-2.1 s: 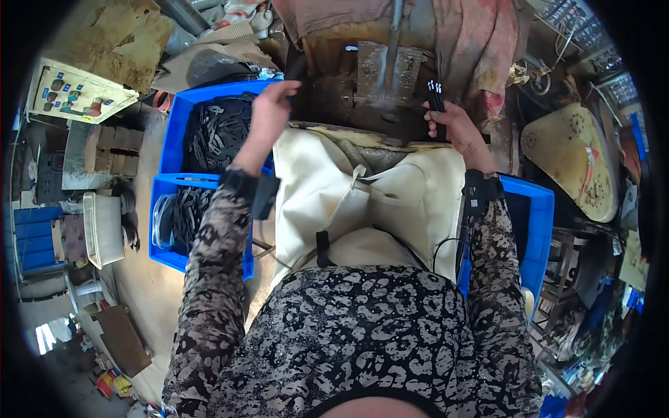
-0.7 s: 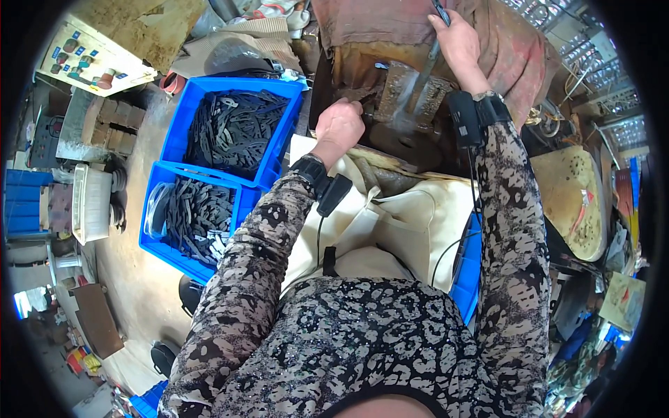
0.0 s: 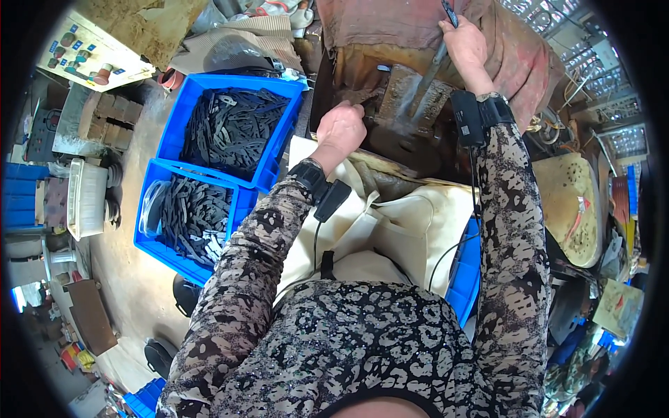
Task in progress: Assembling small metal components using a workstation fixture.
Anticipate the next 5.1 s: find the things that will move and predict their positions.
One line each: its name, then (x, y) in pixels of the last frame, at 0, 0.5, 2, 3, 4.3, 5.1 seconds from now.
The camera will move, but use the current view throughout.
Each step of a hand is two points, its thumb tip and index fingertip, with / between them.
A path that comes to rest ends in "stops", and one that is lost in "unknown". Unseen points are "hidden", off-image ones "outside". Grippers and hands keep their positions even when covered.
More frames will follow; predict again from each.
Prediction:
hinged metal fixture with lever handle: (417, 96) hidden hidden (422, 138) (437, 163) (437, 163)
bundle of dark metal strips: (451, 15) hidden hidden (445, 123) (435, 135) (419, 137)
flat dark metal strip: (369, 99) (368, 100) (363, 99) (362, 70) (421, 128) (426, 142)
left hand: (355, 120)/(358, 119) (354, 122)/(358, 120) (351, 117)/(353, 116) (351, 99)/(362, 87) (405, 145)/(395, 146) (402, 169)/(394, 168)

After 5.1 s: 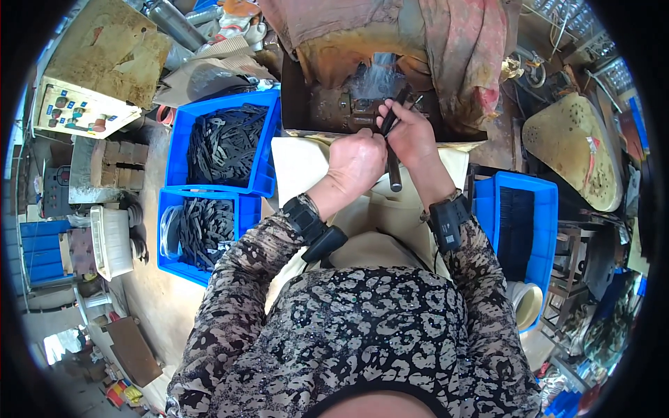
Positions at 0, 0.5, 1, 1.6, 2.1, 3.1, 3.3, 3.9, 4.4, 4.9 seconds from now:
hinged metal fixture with lever handle: (376, 121) (376, 121) (384, 115) (383, 117) (374, 106) (391, 76) (376, 83) stops
bundle of dark metal strips: (394, 111) (415, 113) (403, 189) (400, 193) (410, 143) (409, 4) (403, 60) (436, 114) (487, 203) hidden
flat dark metal strip: (400, 114) (353, 89) (374, 100) (384, 103) (360, 85) hidden hidden hidden hidden hidden
flat dark metal strip: (366, 103) (385, 103) hidden hidden hidden hidden hidden hidden hidden hidden
left hand: (383, 147)/(375, 148) (340, 112)/(348, 93) (353, 100)/(365, 97) (350, 105)/(368, 100) (331, 97)/(342, 86) (336, 102)/(339, 97) (345, 98)/(346, 96) (439, 106)/(442, 107) (421, 102)/(423, 93) (382, 97)/(382, 85)
right hand: (400, 99)/(395, 97) (401, 115)/(399, 116) (385, 199)/(391, 179) (383, 202)/(391, 180) (392, 141)/(402, 126) (389, 11)/(402, 12) (387, 72)/(397, 70) (433, 126)/(446, 106) (483, 211)/(484, 210) (456, 238)/(456, 239)

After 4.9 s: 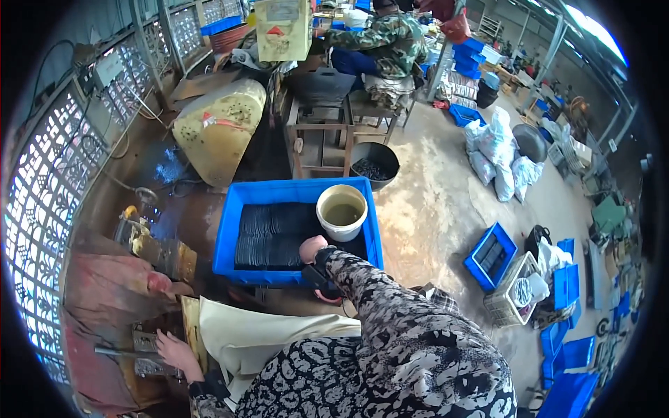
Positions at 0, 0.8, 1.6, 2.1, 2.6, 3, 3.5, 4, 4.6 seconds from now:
bundle of dark metal strips: hidden hidden (209, 275) (216, 277) (216, 279) (217, 276) (303, 221) (318, 203) (345, 197)
left hand: (168, 332)/(158, 328) (167, 331)/(159, 328) (193, 268)/(198, 266) (205, 270)/(200, 266) (202, 271)/(200, 268) (200, 267)/(199, 265) (166, 296)/(149, 290) (171, 304)/(155, 301) (171, 305)/(156, 303)
right hand: (310, 259)/(312, 258) (309, 258)/(310, 258) (217, 284)/(212, 270) (233, 285)/(229, 275) (233, 288)/(228, 276) (229, 286)/(234, 279) (304, 232)/(307, 237) (324, 213)/(330, 213) (354, 201)/(357, 207)

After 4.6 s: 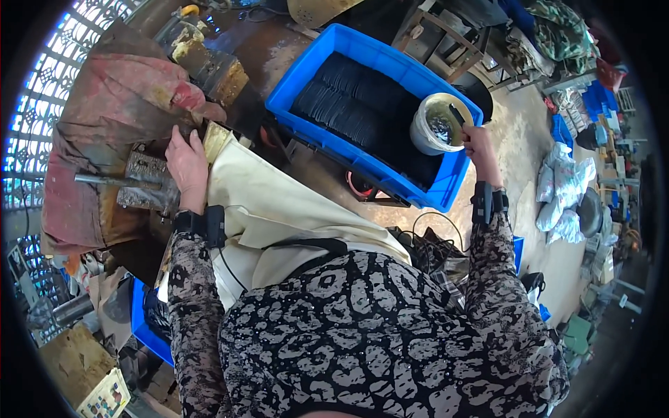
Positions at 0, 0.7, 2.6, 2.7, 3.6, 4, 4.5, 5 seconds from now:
hinged metal fixture with lever handle: (144, 184) (144, 184) (144, 184) (144, 184) (144, 184) (144, 184) (144, 184) (148, 156)
bundle of dark metal strips: (458, 117) (404, 109) hidden hidden hidden hidden hidden hidden
left hand: (195, 132)/(176, 125) (196, 131)/(179, 123) (203, 129)/(193, 119) (200, 133)/(190, 123) (197, 137)/(194, 141) (170, 177)/(164, 172) (163, 315)/(162, 315) (181, 303)/(178, 301)
right hand: (464, 128)/(463, 136) (402, 110)/(397, 112) (410, 108)/(422, 113) (404, 108)/(416, 114) (406, 128)/(412, 126) (310, 63)/(321, 55) (113, 86)/(116, 67) (83, 105)/(91, 78)

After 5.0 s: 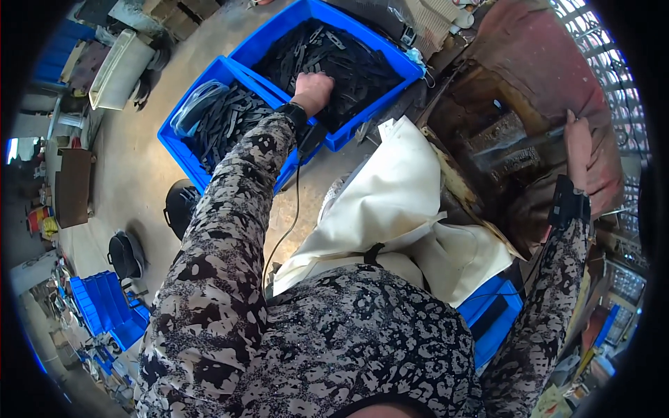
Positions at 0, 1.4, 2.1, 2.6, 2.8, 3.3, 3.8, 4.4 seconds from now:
hinged metal fixture with lever handle: (506, 147) (511, 157) (513, 156) (510, 154) (512, 158) (516, 171) (500, 190) (496, 186)
flat dark metal strip: hidden (392, 64) (482, 130) (478, 129) (479, 131) (480, 118) (471, 137) (485, 141)
left hand: (322, 93)/(325, 88) (375, 82)/(388, 65) (459, 141)/(472, 141) (459, 141)/(466, 140) (459, 142)/(466, 140) (463, 132)/(473, 129) (458, 142)/(456, 143) (463, 141)/(457, 140)
right hand: (569, 108)/(578, 119) (561, 113)/(567, 126) (560, 108)/(565, 120) (558, 108)/(561, 119) unknown

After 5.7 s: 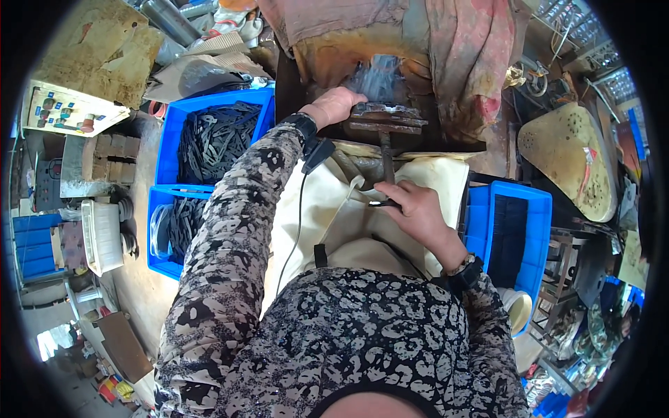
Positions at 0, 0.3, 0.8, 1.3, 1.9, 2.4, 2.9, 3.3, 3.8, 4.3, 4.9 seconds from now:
hinged metal fixture with lever handle: (385, 124) (379, 119) (390, 79) (410, 67) (398, 74) stops
flat dark metal strip: (385, 204) (401, 190) outside outside (471, 97) (466, 111) stops
left hand: (348, 108)/(365, 105) (322, 101)/(338, 91) (187, 164)/(187, 156) (193, 178)/(190, 171) (211, 171)/(212, 163) (246, 137)/(251, 127) (244, 151)/(248, 143) (226, 155)/(225, 148) (218, 165)/(220, 157) (210, 226)/(210, 222) (236, 201)/(234, 206)
right hand: (383, 207)/(382, 188) (386, 189)/(385, 174) (418, 9)/outside outside (461, 114)/(463, 105) (454, 122)/(459, 116) (454, 123)/(460, 119) (457, 122)/(462, 117) stops

